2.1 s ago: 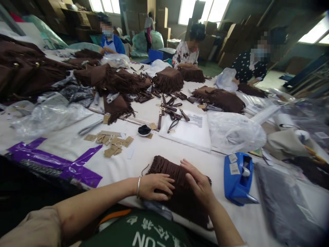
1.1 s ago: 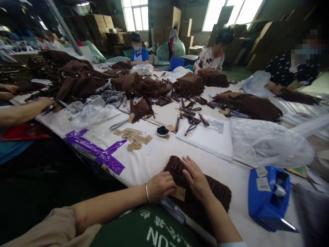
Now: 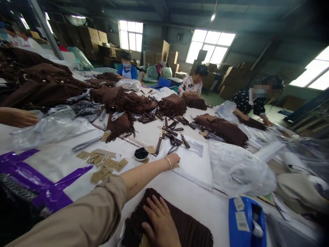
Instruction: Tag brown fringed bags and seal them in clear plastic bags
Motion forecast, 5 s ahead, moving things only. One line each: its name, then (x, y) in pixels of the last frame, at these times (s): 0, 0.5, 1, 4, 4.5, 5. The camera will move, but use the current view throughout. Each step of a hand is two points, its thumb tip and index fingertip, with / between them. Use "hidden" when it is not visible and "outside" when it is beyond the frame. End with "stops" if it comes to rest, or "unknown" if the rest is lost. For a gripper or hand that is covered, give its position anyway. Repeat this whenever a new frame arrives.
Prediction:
brown fringed bag: (170, 225) (170, 225) (170, 225) (170, 225) outside outside
clear plastic bag: (189, 159) (187, 159) (192, 159) (169, 235) outside outside
left hand: (180, 166)/(180, 163) (177, 149)/(175, 148) (181, 153)/(182, 153) (126, 221)/(131, 227) outside outside
right hand: (144, 225)/(142, 208) (142, 226)/(142, 207) (183, 175)/(186, 161) unknown

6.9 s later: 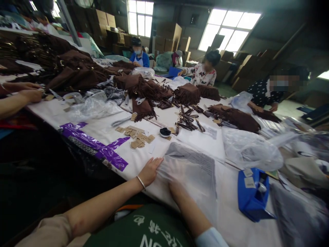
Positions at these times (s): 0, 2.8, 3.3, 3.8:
brown fringed bag: (190, 168) (183, 158) stops
clear plastic bag: (189, 177) (178, 164) stops
right hand: (166, 175)/(165, 164) (248, 147)/(250, 150) (244, 149)/(247, 153) (273, 158)/(267, 158)

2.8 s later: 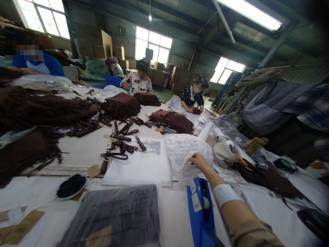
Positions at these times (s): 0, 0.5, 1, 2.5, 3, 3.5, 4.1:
brown fringed bag: (116, 220) (116, 220) (116, 220) outside outside outside outside
clear plastic bag: (116, 221) (116, 221) (116, 221) (128, 240) (135, 229) (134, 229) (131, 227)
right hand: (187, 157)/(189, 158) (184, 161)/(187, 164) (202, 185)/(199, 181) unknown

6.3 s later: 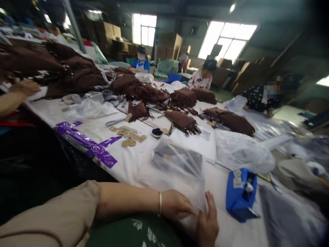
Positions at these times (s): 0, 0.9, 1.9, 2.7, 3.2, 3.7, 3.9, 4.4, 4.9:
brown fringed bag: (177, 159) (177, 159) (177, 159) (186, 172) (187, 170) (187, 170) (186, 170) (181, 169) (178, 167)
clear plastic bag: (172, 175) (176, 175) (181, 172) (184, 180) (182, 174) (183, 176) (183, 176) (181, 175) (179, 174)
strip of clear tape: hidden hidden hidden hidden hidden (264, 214) (257, 212) (207, 192) (192, 175)
right hand: (201, 209)/(208, 194) (209, 224)/(194, 200) (208, 205)/(206, 211) (207, 206)/(207, 210) unknown

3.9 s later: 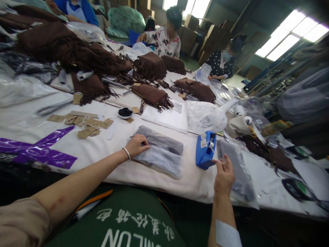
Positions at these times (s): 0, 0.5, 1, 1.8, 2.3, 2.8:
brown fringed bag: (159, 148) (150, 147) (146, 146) (134, 147) (144, 145) (152, 144)
clear plastic bag: (158, 152) (157, 152) (155, 151) (152, 153) (153, 151) (156, 149)
strip of clear tape: (214, 161) (180, 160) (167, 149) hidden hidden hidden
left hand: (151, 147)/(146, 147) (150, 148)/(146, 147) (149, 148)/(145, 147) (135, 141)/(134, 142) (135, 143)/(134, 143) (130, 140)/(131, 136)
right hand: (217, 161)/(223, 157) (184, 159)/(191, 146) (168, 149)/(173, 134) (151, 137)/(152, 145) (143, 142)/(147, 136) (151, 135)/(159, 129)

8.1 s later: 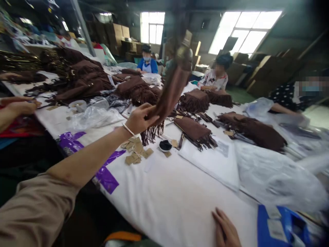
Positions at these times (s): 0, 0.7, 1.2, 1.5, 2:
brown fringed bag: (170, 93) (199, 219) (193, 220) (197, 224) (197, 226)
left hand: (157, 121)/(159, 113) (166, 225)/(176, 223) (149, 204)/(152, 199) (149, 201)/(146, 199) (159, 193)/(160, 189)

